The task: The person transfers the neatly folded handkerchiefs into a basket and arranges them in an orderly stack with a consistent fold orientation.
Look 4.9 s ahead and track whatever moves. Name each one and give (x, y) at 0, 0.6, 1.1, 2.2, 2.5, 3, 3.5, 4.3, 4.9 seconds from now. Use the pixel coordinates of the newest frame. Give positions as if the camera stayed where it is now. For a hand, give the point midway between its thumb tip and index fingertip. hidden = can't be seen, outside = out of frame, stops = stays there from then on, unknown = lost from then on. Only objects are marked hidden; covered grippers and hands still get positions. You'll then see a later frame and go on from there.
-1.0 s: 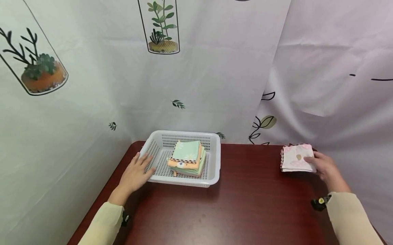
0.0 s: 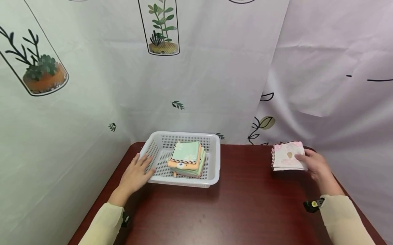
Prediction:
folded pink and white handkerchief with checkered trim: (289, 156) (281, 155) (276, 153) (266, 151) (263, 152) (256, 149) (250, 148) (241, 147) (234, 147)
right hand: (298, 154) (289, 152) (284, 150) (273, 148) (269, 147) (262, 145) (257, 144) (247, 143) (240, 143)

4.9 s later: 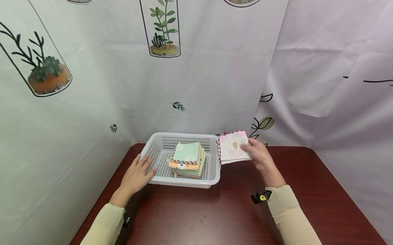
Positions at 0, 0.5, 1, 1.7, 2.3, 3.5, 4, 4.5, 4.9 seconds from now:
folded pink and white handkerchief with checkered trim: (234, 147) (228, 147) (223, 145) (212, 143) (205, 142) (193, 141) (190, 144) (185, 146) (184, 148)
right hand: (240, 143) (234, 143) (229, 141) (217, 139) (210, 139) (197, 139) (193, 141) (189, 143) (187, 145)

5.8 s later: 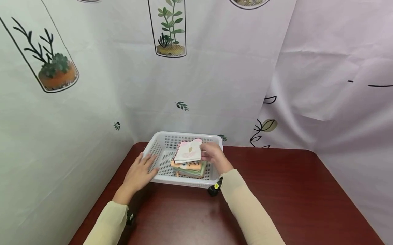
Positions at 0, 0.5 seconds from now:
right hand: (197, 147) (205, 144)

